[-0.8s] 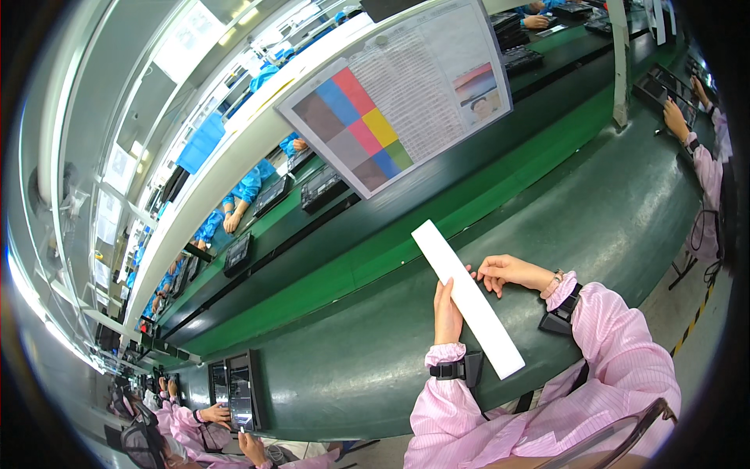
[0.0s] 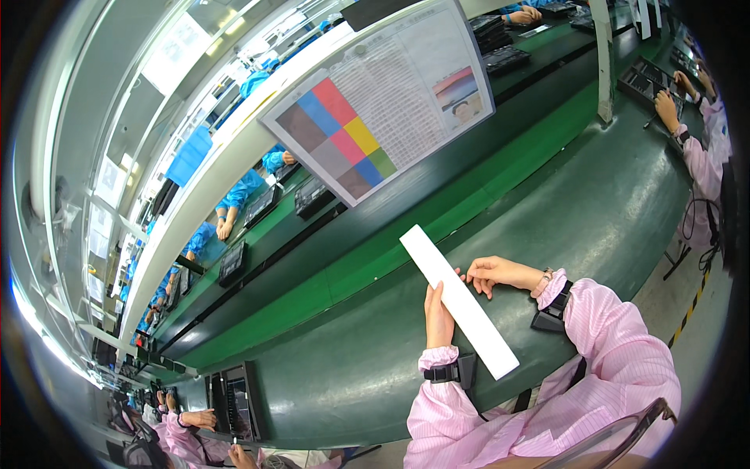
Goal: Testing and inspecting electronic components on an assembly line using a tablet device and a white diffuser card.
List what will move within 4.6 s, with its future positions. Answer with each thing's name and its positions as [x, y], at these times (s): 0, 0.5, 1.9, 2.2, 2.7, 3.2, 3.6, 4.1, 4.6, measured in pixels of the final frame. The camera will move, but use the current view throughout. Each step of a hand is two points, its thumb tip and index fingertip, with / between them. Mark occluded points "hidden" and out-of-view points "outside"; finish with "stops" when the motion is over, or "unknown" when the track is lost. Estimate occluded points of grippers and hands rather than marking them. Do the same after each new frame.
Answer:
left hand: [441, 285]/[447, 273] [441, 285]/[447, 273] [436, 283]/[458, 278] [434, 283]/[457, 278] [433, 284]/[454, 278] [429, 287]/[449, 281] [426, 286]/[446, 280] stops

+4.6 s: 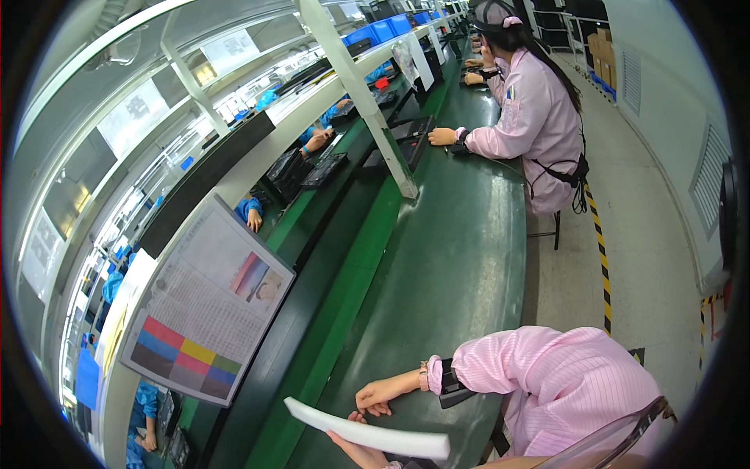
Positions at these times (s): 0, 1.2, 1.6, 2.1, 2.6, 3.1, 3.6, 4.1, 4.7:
white foam diffuser strip: [364, 435] [357, 438] [358, 439] [356, 441] [358, 438] [358, 439] [359, 436] [358, 428] [355, 423]
black tray: [398, 144] [398, 144] [398, 144] [398, 144] [398, 144] [398, 144] [398, 144] [369, 193] [365, 204]
black tablet: [387, 158] [387, 158] [387, 158] [387, 158] [387, 158] [387, 158] [387, 158] [365, 205] [362, 218]
black tablet: [408, 130] [408, 130] [408, 130] [408, 130] [408, 130] [408, 130] [408, 130] [373, 172] [373, 182]
left hand: [328, 434]/[347, 418] [334, 436]/[342, 424] [337, 434]/[345, 421] [339, 434]/[344, 422] [340, 431]/[347, 421] [341, 431]/[347, 423] [340, 430]/[344, 421] [346, 423]/[349, 412] [349, 418]/[352, 407]
right hand: [359, 409]/[367, 417] [362, 411]/[368, 418] [361, 410]/[368, 417] [361, 410]/[368, 418] [361, 409]/[367, 417] [361, 409]/[367, 416] [366, 362]/[369, 361] [397, 219]/[396, 214] [389, 233]/[385, 217]

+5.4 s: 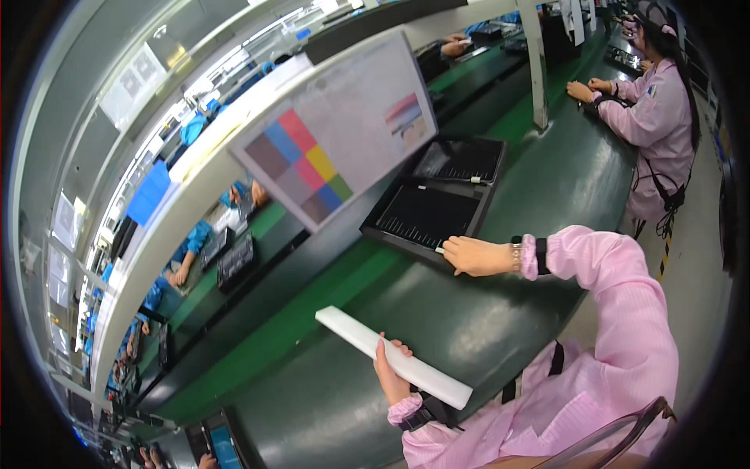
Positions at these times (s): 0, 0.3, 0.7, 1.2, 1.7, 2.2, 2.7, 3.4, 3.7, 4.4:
white foam diffuser strip: [394, 356] [382, 374] [371, 369] [369, 375] [368, 371] [362, 372] [449, 312] [463, 321] [466, 318] [531, 243]
black tray: [441, 195] [444, 251] [457, 299] stops
black tablet: [427, 217] [425, 282] [425, 335] stops
black tablet: [459, 162] [467, 215] [494, 267] stops
left hand: [383, 347]/[390, 340] [385, 362]/[349, 357] [376, 366]/[361, 346] [387, 367]/[371, 347] [420, 417]/[377, 403] [418, 432]/[372, 416] [511, 389]/[467, 368] [448, 412]/[424, 398] [455, 403]/[431, 388] [525, 350]/[515, 340]
right hand: [459, 280]/[451, 259] [463, 350]/[460, 344] [462, 403]/[454, 394] [489, 332]/[483, 318] [476, 286]/[469, 263] [488, 311]/[480, 290] [487, 381]/[474, 374] [515, 367]/[515, 375] [517, 365]/[515, 372] [579, 270]/[563, 256]

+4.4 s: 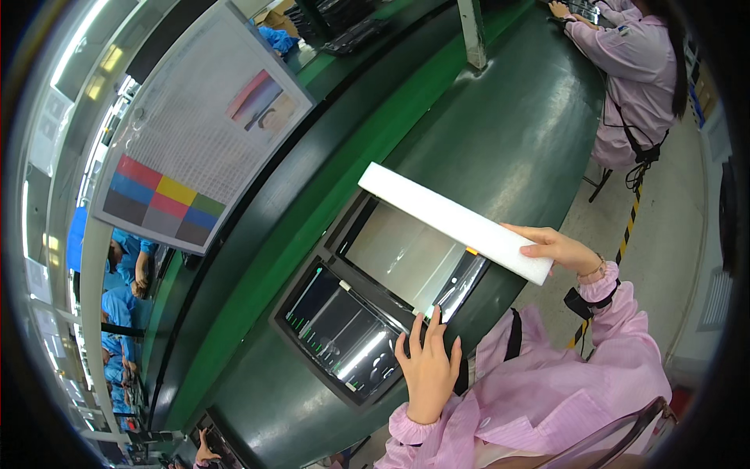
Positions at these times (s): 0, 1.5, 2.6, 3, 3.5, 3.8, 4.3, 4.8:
white foam diffuser strip: [457, 222] [461, 183] stops
black tablet: [346, 331] [346, 331] [346, 331] [346, 331] [340, 326] [338, 325] [321, 332] [355, 316]
left hand: [457, 345]/[445, 334] [321, 355]/[303, 345] [393, 409]/[336, 390] [381, 395]/[324, 380] [375, 393]/[321, 381] [375, 392]/[320, 380] [302, 395]/[307, 367] [335, 376]/[334, 358]
right hand: [523, 254]/[504, 229] [461, 323]/[445, 314] [385, 273]/[374, 254] [373, 323]/[380, 294] [353, 311]/[358, 298] [344, 297]/[353, 288] [332, 332]/[343, 322] [335, 258]/[313, 219]

